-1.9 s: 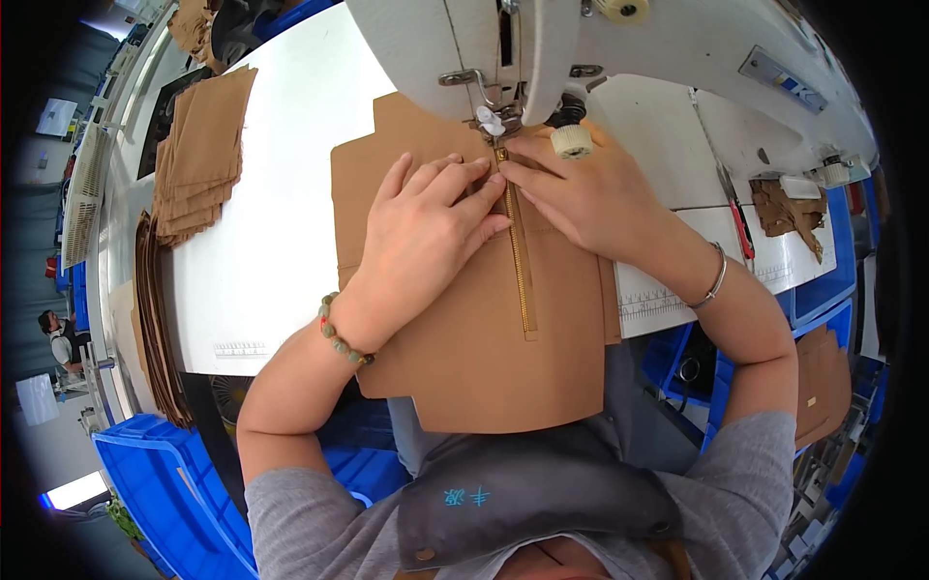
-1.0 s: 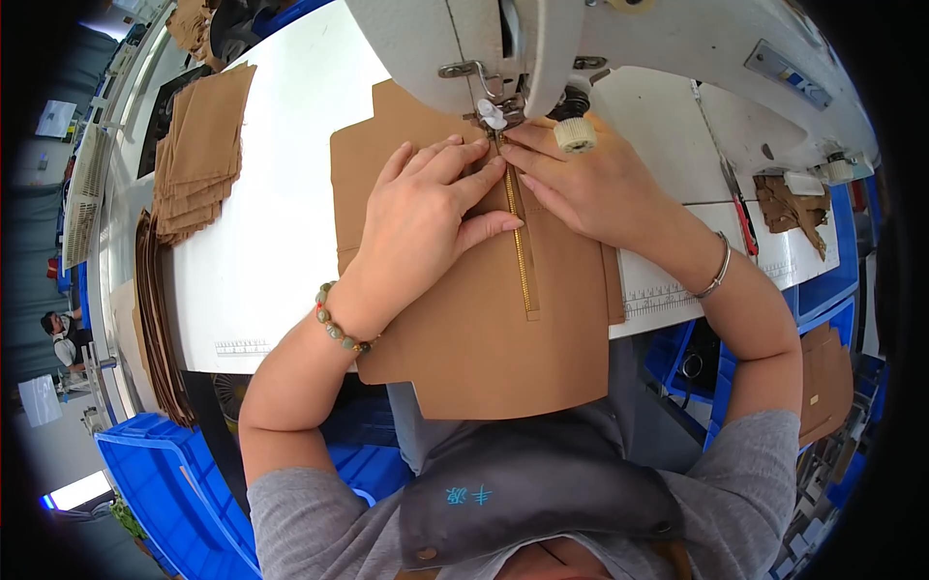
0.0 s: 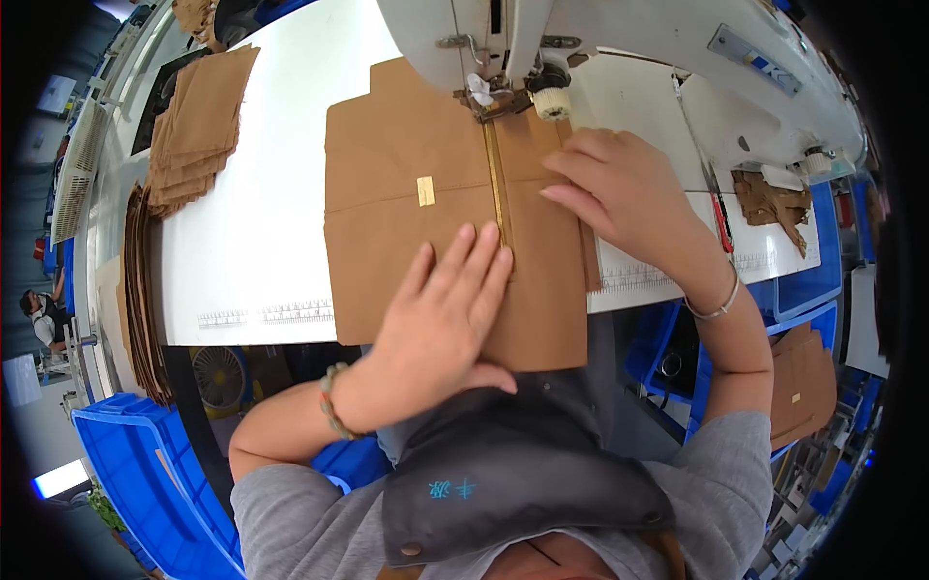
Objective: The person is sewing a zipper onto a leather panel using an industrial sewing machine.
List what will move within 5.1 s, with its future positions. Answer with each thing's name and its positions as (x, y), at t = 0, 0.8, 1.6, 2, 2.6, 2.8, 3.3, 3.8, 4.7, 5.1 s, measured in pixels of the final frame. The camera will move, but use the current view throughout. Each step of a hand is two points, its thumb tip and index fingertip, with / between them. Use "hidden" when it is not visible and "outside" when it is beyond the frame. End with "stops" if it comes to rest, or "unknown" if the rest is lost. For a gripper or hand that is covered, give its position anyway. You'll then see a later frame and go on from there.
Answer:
left hand: (504, 355)/(505, 254) (416, 257)/(438, 253) (411, 268)/(438, 261) (417, 263)/(437, 263) (416, 267)/(435, 261) (417, 268)/(436, 262) (419, 269)/(435, 259) (478, 335)/(497, 277) (485, 333)/(499, 280) (492, 341)/(500, 280)
right hand: (551, 187)/(560, 169) (522, 291)/(517, 275) (536, 291)/(529, 278) (544, 297)/(532, 280) (539, 305)/(527, 285) (535, 304)/(523, 281) (535, 308)/(525, 283) (513, 348)/(502, 307) (513, 358)/(505, 323) (531, 353)/(517, 328)

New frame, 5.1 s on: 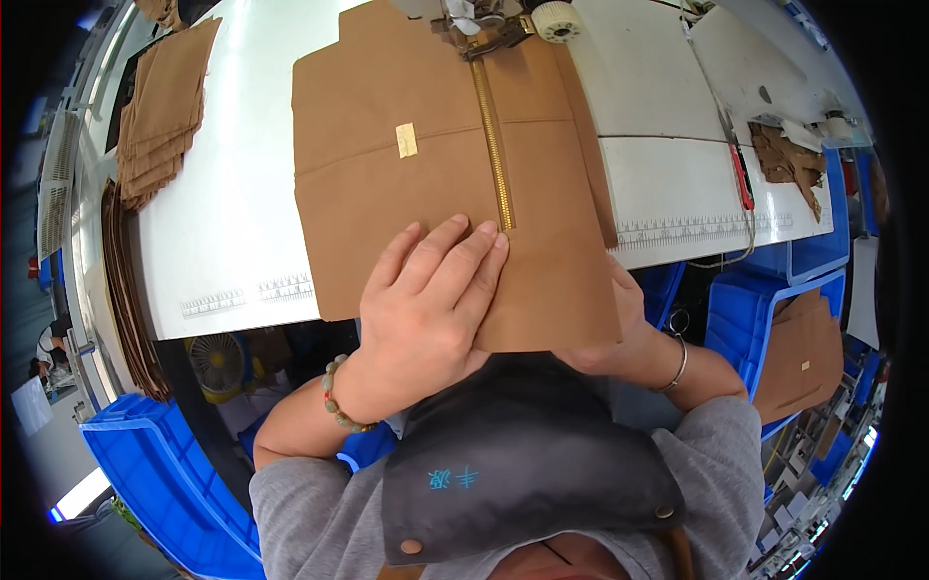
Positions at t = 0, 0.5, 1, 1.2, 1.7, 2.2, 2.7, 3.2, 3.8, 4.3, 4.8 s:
brown leather panel with gold zipper: (453, 171) (453, 173) (455, 169) (451, 166) (448, 145) (448, 105) (446, 101) (440, 70) (439, 67) (430, 56) (426, 55)
left hand: (494, 307)/(500, 238) (506, 312)/(498, 245) (487, 246)/(472, 156) (490, 258)/(478, 142) (492, 237)/(478, 124) (481, 176)/(463, 74) (477, 181)/(471, 120) (472, 136)/(460, 85) (479, 177)/(471, 106) (481, 146)/(466, 81) (491, 163)/(472, 94)
right hand: (538, 317)/(521, 290) (556, 269)/(555, 244) (524, 288)/(524, 260) (532, 285)/(532, 252) (529, 242)/(507, 139) (508, 189)/(493, 98) (516, 194)/(515, 142) (501, 155)/(502, 106) (508, 170)/(497, 106) (508, 150)/(500, 89) (509, 138)/(499, 86)

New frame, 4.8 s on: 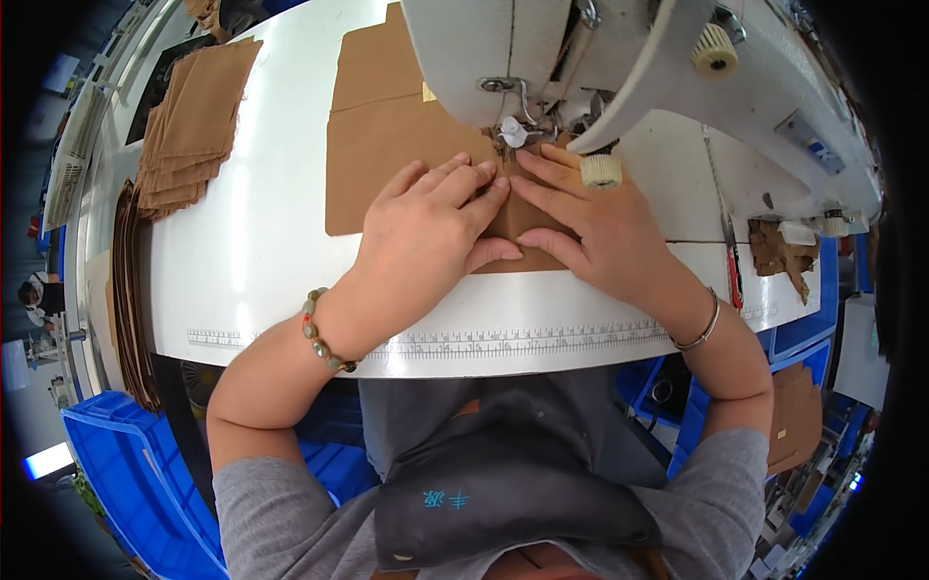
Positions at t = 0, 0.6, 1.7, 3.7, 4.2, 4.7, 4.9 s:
brown leather panel with gold zipper: (462, 138) (464, 131) (466, 127) (587, 165) (583, 163) (592, 153) (637, 171)
left hand: (507, 252)/(499, 183) (505, 236)/(497, 166) (503, 230)/(493, 165) (495, 204)/(474, 145) (517, 229)/(548, 186) (539, 176)/(564, 142) (564, 205)/(596, 168)
right hand: (527, 231)/(525, 180) (523, 228)/(522, 178) (525, 221)/(522, 177) (864, 217)/(867, 210) (866, 211)/(863, 203) (865, 258)/(857, 230) (603, 318)/(605, 282)

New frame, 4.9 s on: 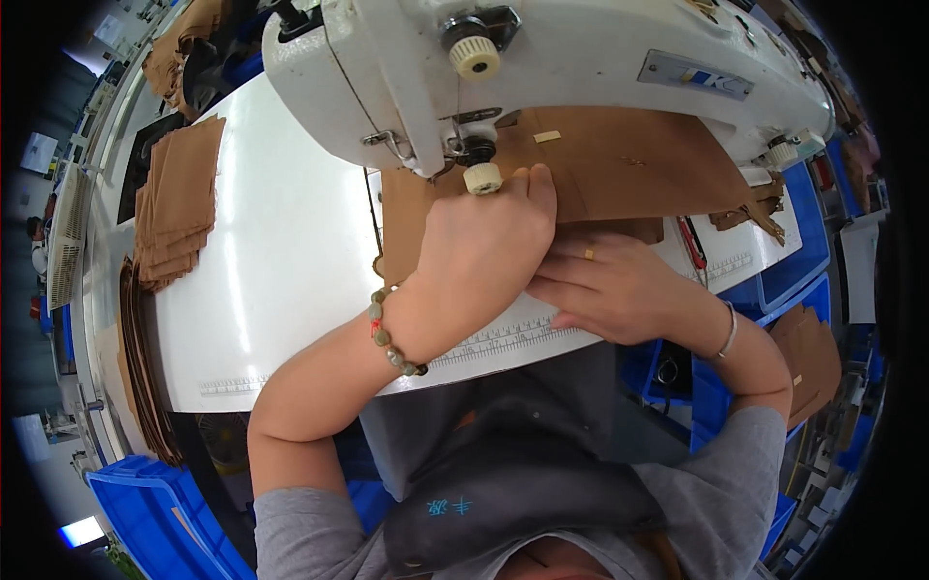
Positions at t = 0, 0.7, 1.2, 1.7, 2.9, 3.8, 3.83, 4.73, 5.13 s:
brown leather panel with gold zipper: (559, 167) (493, 182) (496, 180) (484, 167) (467, 174) (470, 185) (471, 185) (495, 174) (488, 171)
left hand: (499, 215)/(521, 174) (437, 238)/(453, 191) (403, 245)/(447, 201) (395, 225)/(397, 192) (415, 158)/(417, 137) (394, 124)/(393, 123) (394, 125)/(392, 124) (444, 239)/(441, 194) (445, 239)/(437, 193)
right hand: (561, 308)/(554, 275) (696, 327)/(677, 277) (504, 228)/(483, 204) (514, 198)/(489, 184) (477, 231)/(475, 200) (479, 283)/(462, 201) (478, 283)/(462, 200) (503, 261)/(488, 186) (496, 259)/(478, 180)

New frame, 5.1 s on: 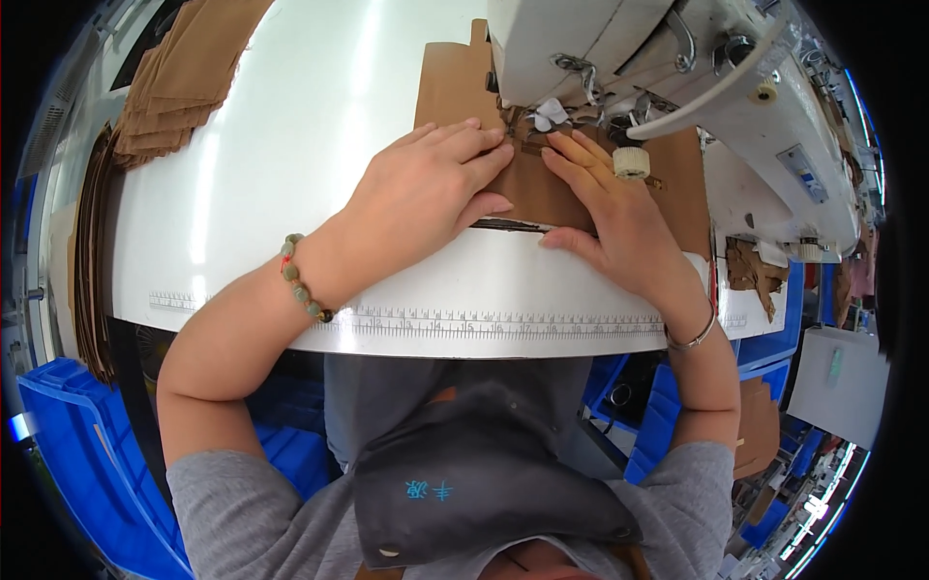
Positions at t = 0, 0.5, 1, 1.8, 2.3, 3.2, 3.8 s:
brown leather panel with gold zipper: (566, 149) (561, 149) (562, 146) (559, 145) (567, 150) (588, 151) (588, 154)
left hand: (496, 200)/(505, 149) (507, 198)/(510, 148) (508, 194)/(512, 144) (516, 198)/(514, 158) (502, 204)/(511, 155) (491, 202)/(488, 153) (493, 199)/(491, 151)

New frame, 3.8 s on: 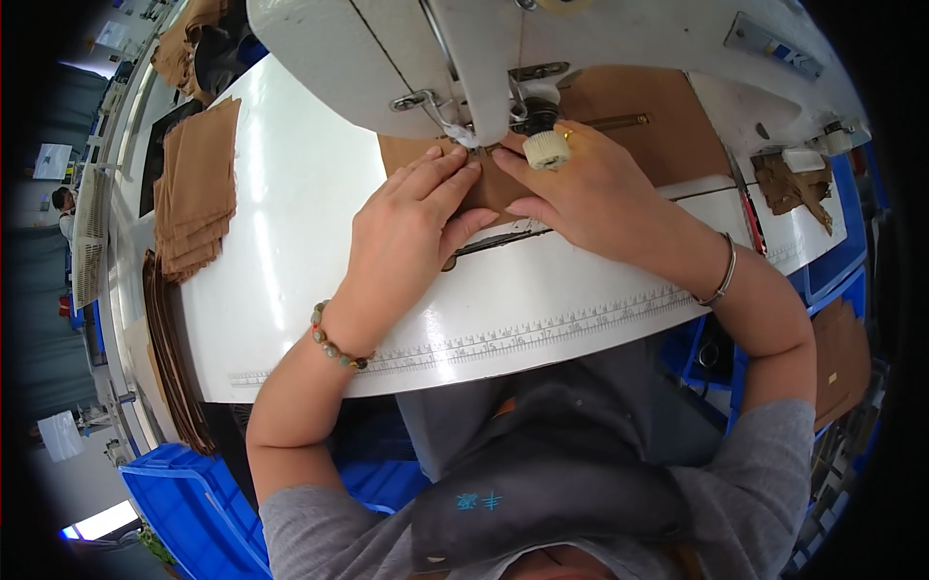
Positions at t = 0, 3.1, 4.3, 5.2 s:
brown leather panel with gold zipper: (563, 133) (565, 122) (557, 263) (560, 261)
left hand: (487, 215)/(469, 170) (491, 201)/(483, 170) (482, 251)/(465, 179) (500, 260)/(482, 177)

